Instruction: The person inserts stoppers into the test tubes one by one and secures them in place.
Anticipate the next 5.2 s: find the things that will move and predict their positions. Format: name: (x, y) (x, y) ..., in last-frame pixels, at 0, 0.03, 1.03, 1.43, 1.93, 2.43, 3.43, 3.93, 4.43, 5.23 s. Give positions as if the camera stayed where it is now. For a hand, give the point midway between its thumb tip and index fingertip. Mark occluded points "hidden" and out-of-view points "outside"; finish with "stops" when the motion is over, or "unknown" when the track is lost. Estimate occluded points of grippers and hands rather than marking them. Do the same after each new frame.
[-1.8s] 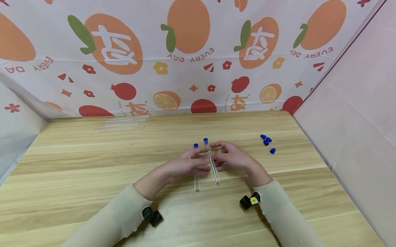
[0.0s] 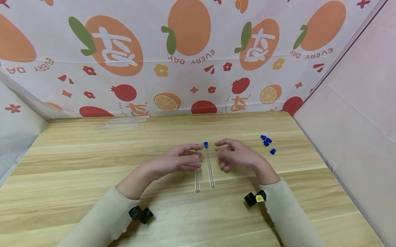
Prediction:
clear test tube: hidden hidden hidden hidden hidden hidden (123, 127) (123, 128) (121, 130) (127, 137)
left hand: (190, 152) (188, 151) (124, 117) (120, 118) (119, 125) (118, 127) (120, 129) (123, 129) (118, 130) (129, 134)
right hand: (206, 149) (206, 148) (239, 130) (247, 131) (255, 139) (256, 143) (256, 142) (255, 140) (254, 138) (248, 135)

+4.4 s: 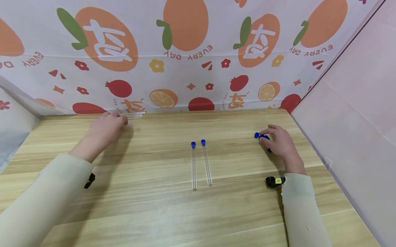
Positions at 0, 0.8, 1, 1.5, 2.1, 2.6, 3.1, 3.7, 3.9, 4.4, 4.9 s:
clear test tube: (116, 127) (122, 135) (133, 143) (172, 152) (181, 157) (184, 160) (187, 163) (189, 167) (189, 168) (189, 168) (196, 166)
small blue stopper: (257, 135) (256, 134) (255, 132) (248, 131) (234, 128) (226, 131) (216, 135) (209, 141) (208, 143) (207, 142) (210, 138)
left hand: (113, 127) (124, 132) (138, 137) (169, 146) (178, 148) (181, 151) (184, 155) (186, 158) (186, 159) (186, 159) (190, 165)
right hand: (251, 137) (246, 133) (244, 132) (236, 130) (224, 127) (217, 128) (208, 133) (200, 140) (198, 141) (196, 143) (198, 138)

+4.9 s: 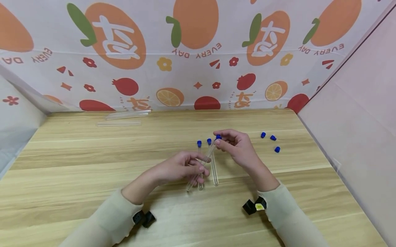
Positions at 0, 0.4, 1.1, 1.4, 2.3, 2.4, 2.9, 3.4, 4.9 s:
clear test tube: (202, 165) (201, 164) (200, 162) (199, 163) (197, 164) (196, 164) (195, 166) (194, 167) (191, 154)
small blue stopper: (218, 137) (217, 138) (215, 135) (214, 137) (213, 138) (213, 139) (212, 140) (210, 142) (200, 128)
left hand: (196, 165) (197, 163) (196, 161) (196, 162) (194, 163) (193, 162) (192, 164) (193, 164) (184, 150)
right hand: (205, 138) (208, 134) (206, 136) (206, 139) (204, 141) (204, 141) (202, 143) (202, 145) (196, 142)

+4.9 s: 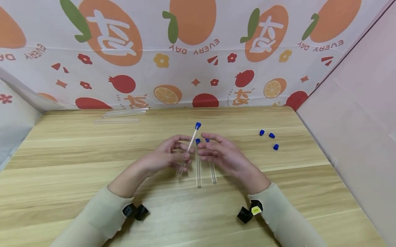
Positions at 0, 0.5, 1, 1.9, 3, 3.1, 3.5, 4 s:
clear test tube: (188, 152) (183, 157) (184, 161) (183, 163) (179, 163) stops
small blue stopper: (198, 126) (195, 133) (193, 138) (191, 140) (187, 141) stops
left hand: (181, 148) (175, 149) (173, 152) (173, 153) (167, 148) (164, 145) (144, 129) (125, 121)
right hand: (193, 139) (185, 148) (184, 152) (182, 153) (192, 140) (198, 135) (224, 123) (242, 126)

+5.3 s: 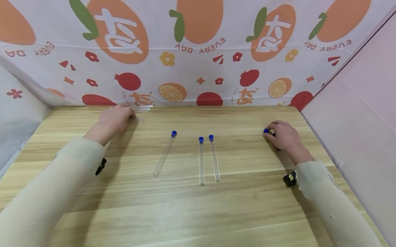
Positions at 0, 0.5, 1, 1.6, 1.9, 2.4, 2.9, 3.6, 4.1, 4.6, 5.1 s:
clear test tube: (123, 121) (123, 123) (126, 130) (142, 148) (150, 152) (155, 153) (166, 147) (167, 145) (170, 146) (175, 149) (176, 153)
small blue stopper: (266, 131) (263, 129) (260, 129) (258, 127) (257, 129) (249, 128) (239, 120) (229, 120) (225, 118) (220, 123) (219, 124)
left hand: (121, 119) (122, 122) (125, 126) (141, 137) (149, 139) (154, 139) (164, 133) (164, 133) (169, 136) (173, 139) (173, 143)
right hand: (256, 133) (252, 131) (249, 130) (247, 129) (246, 130) (237, 129) (227, 119) (218, 119) (215, 117) (210, 121) (209, 122)

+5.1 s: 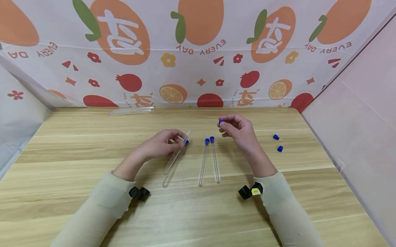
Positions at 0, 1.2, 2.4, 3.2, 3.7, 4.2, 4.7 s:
clear test tube: (178, 152) (188, 150) (195, 156) (197, 153) (195, 154) (196, 158) (193, 163)
small blue stopper: (221, 123) (210, 125) (211, 127) (212, 126) (209, 127) (208, 131) (206, 136)
left hand: (174, 143) (188, 141) (196, 143) (197, 150) (195, 151) stops
right hand: (210, 121) (200, 122) (200, 126) (205, 124) (201, 127) (201, 131) (198, 136)

